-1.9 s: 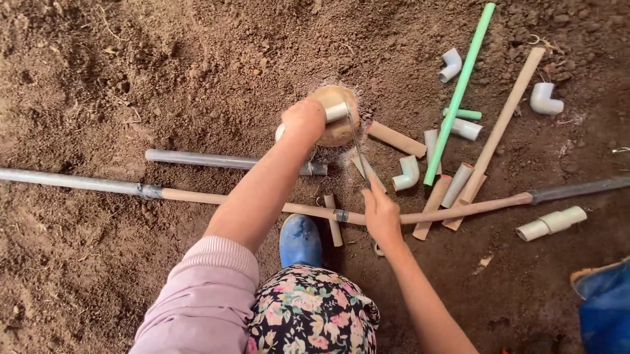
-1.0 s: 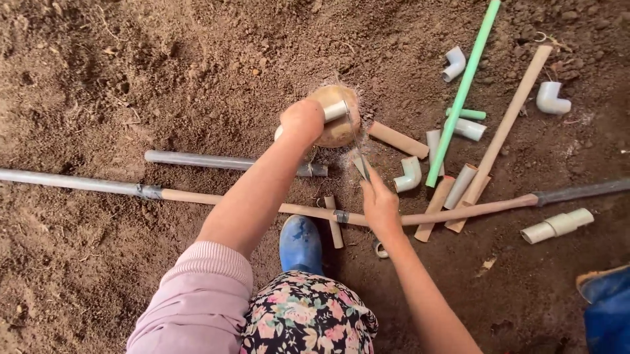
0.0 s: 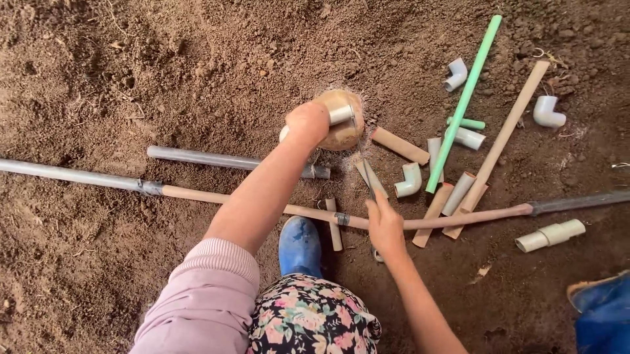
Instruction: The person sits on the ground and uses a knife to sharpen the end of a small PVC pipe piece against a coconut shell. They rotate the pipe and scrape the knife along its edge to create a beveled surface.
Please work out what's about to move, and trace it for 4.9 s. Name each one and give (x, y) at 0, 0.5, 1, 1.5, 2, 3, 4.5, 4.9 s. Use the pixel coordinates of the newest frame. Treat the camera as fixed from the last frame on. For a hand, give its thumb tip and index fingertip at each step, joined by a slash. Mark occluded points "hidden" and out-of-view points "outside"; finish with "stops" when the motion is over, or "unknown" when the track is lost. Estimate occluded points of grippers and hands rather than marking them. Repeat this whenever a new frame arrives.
white PVC pipe piece with elbow: (335, 116) (323, 123) (340, 120) (346, 115) (345, 117) (345, 116) (341, 112) (344, 116)
thin long knife blade: (363, 162) (358, 168) (365, 176) (365, 170) (367, 173) (366, 155) (357, 133) (356, 127)
left hand: (319, 120)/(316, 121) (315, 142)/(311, 121) (341, 129)/(339, 113) (338, 131)/(342, 115) (339, 128)/(342, 117) (339, 129)/(339, 117) (338, 126)/(341, 116) (334, 124)/(338, 117)
right hand: (369, 204)/(372, 190) (372, 219)/(376, 202) (371, 225)/(372, 210) (375, 225)/(379, 207) (382, 232)/(383, 214) (378, 199)/(378, 185) (366, 180)/(365, 164) (363, 169)/(365, 156)

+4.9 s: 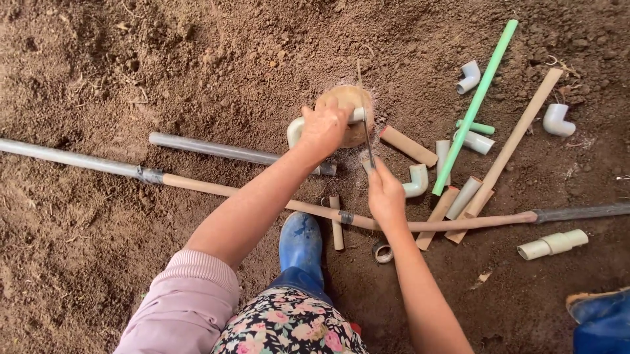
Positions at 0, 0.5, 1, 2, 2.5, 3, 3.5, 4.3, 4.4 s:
white PVC pipe piece with elbow: (353, 115) (350, 112) (352, 114) (355, 110) (350, 110) (353, 115) (351, 118) (337, 122) (336, 122)
thin long knife blade: (366, 126) (366, 134) (365, 121) (370, 145) (360, 106) (365, 143) (361, 99) (360, 104) (362, 116)
left hand: (342, 122)/(347, 116) (342, 125)/(349, 114) (341, 120)/(345, 118) (350, 129)/(343, 116) (339, 118)/(342, 115) (340, 126)/(342, 117) (345, 125)/(349, 117) (321, 124)/(317, 127) (319, 128)/(316, 131)
right hand: (372, 169)/(374, 156) (373, 186)/(376, 170) (369, 165)/(373, 152) (382, 190)/(381, 177) (370, 155)/(368, 142) (375, 187)/(376, 174) (363, 144)/(364, 132) (362, 146)/(361, 134) (367, 157)/(368, 146)

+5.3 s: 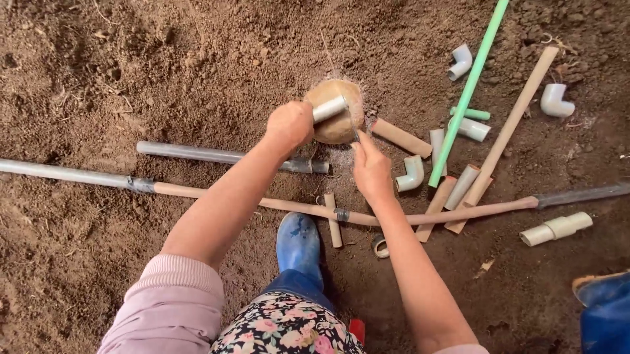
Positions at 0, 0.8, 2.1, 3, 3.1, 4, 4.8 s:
thin long knife blade: (343, 98) (364, 155) (361, 149) (361, 156) (361, 151) (362, 156) (352, 107)
right hand: (355, 145)/(355, 132) (373, 201)/(378, 187) (374, 198)/(378, 183) (371, 205)/(379, 192) (369, 195)/(375, 181) (371, 207)/(376, 193) (356, 159)/(357, 146)

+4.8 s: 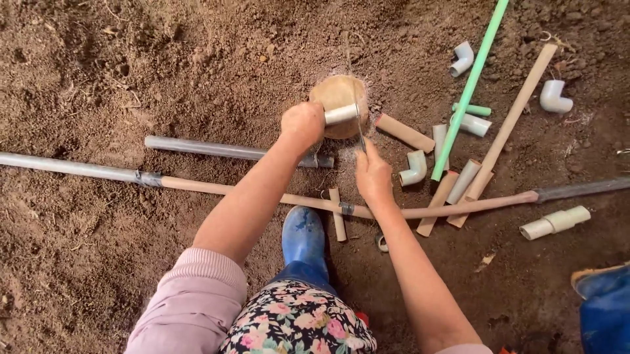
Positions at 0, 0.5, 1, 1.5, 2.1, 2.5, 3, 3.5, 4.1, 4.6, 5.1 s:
white PVC pipe piece with elbow: (335, 115) (334, 109) (330, 108) (331, 108) (331, 105) (334, 111) (395, 74) (495, 73) (524, 77) (552, 66) (548, 75)
thin long knife blade: (355, 103) (367, 148) (348, 85) (364, 150) (348, 86) (369, 160) (456, 179) (538, 189) (548, 190) (557, 182) (538, 180)
left hand: (316, 122)/(313, 123) (314, 119)/(310, 119) (312, 120)/(310, 120) (311, 116)/(310, 118) (312, 114)/(311, 114) (317, 115)/(314, 114) (406, 100)/(387, 87) (509, 105)/(496, 59) (536, 106)/(515, 77) (569, 90)/(539, 61) (568, 104)/(535, 69)
right hand: (360, 153)/(361, 142) (381, 198)/(384, 180) (354, 128)/(355, 118) (375, 196)/(379, 186) (355, 124)/(356, 116) (378, 211)/(378, 196) (464, 227)/(462, 203) (544, 264)/(540, 235) (552, 285)/(536, 253) (530, 275)/(541, 241) (514, 268)/(525, 238)

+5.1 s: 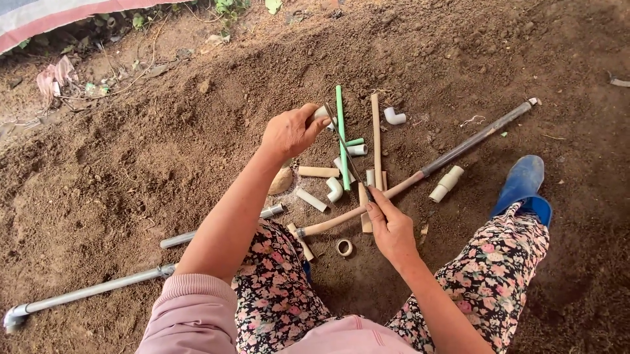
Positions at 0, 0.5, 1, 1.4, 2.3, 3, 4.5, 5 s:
white PVC pipe piece with elbow: (318, 115) (344, 131) (347, 136) (319, 117) (331, 121) (323, 130) (321, 127) (314, 127)
thin long knife blade: (349, 157) (359, 140) (361, 153) (346, 159) (354, 159) (345, 164) (345, 161) (342, 165)
left hand: (327, 122)/(318, 114) (352, 141)/(340, 134) (352, 150)/(336, 146) (329, 126)/(315, 126) (341, 132)/(323, 133) (330, 144)/(315, 147) (327, 139)/(312, 140) (320, 139)/(307, 136)
right hand: (369, 207)/(370, 189) (363, 178)/(365, 163) (367, 182)/(367, 171) (362, 198)/(360, 186) (362, 189)/(363, 181) (359, 196)/(357, 185) (359, 199)/(358, 187) (356, 202)/(358, 191)

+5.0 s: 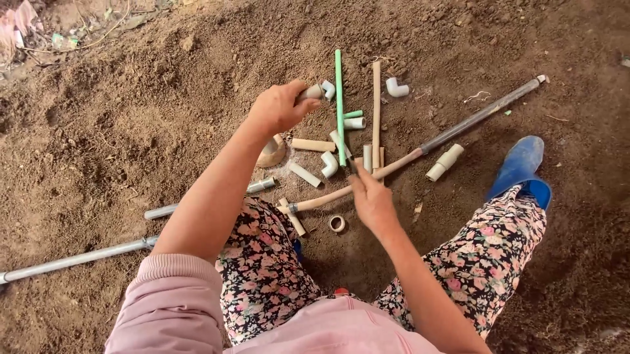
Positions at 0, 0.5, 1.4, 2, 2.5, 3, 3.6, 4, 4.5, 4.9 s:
white PVC pipe piece with elbow: (310, 93) (315, 88) (311, 88) (352, 112) (348, 114) (328, 87) (323, 83) (354, 116) (339, 112) (348, 117)
thin long knife blade: (339, 138) (347, 131) (343, 127) (367, 128) (360, 130) (353, 130) (353, 132) (365, 108) (357, 133) (360, 113)
left hand: (316, 108)/(302, 103) (321, 106)/(312, 92) (322, 91)/(316, 92) (357, 123)/(345, 116) (355, 124)/(342, 130) (336, 103)/(320, 102) (332, 97)/(315, 94) (360, 130)/(343, 123) (348, 124)/(330, 125) (354, 129)/(337, 121)
right hand: (352, 177)/(354, 167) (367, 176)/(364, 162) (364, 180)/(364, 162) (374, 168)/(376, 153) (367, 172)/(367, 156) (362, 172)/(366, 157) (359, 173)/(361, 159) (369, 166)/(374, 152) (363, 170)/(366, 157) (362, 166)/(366, 152)

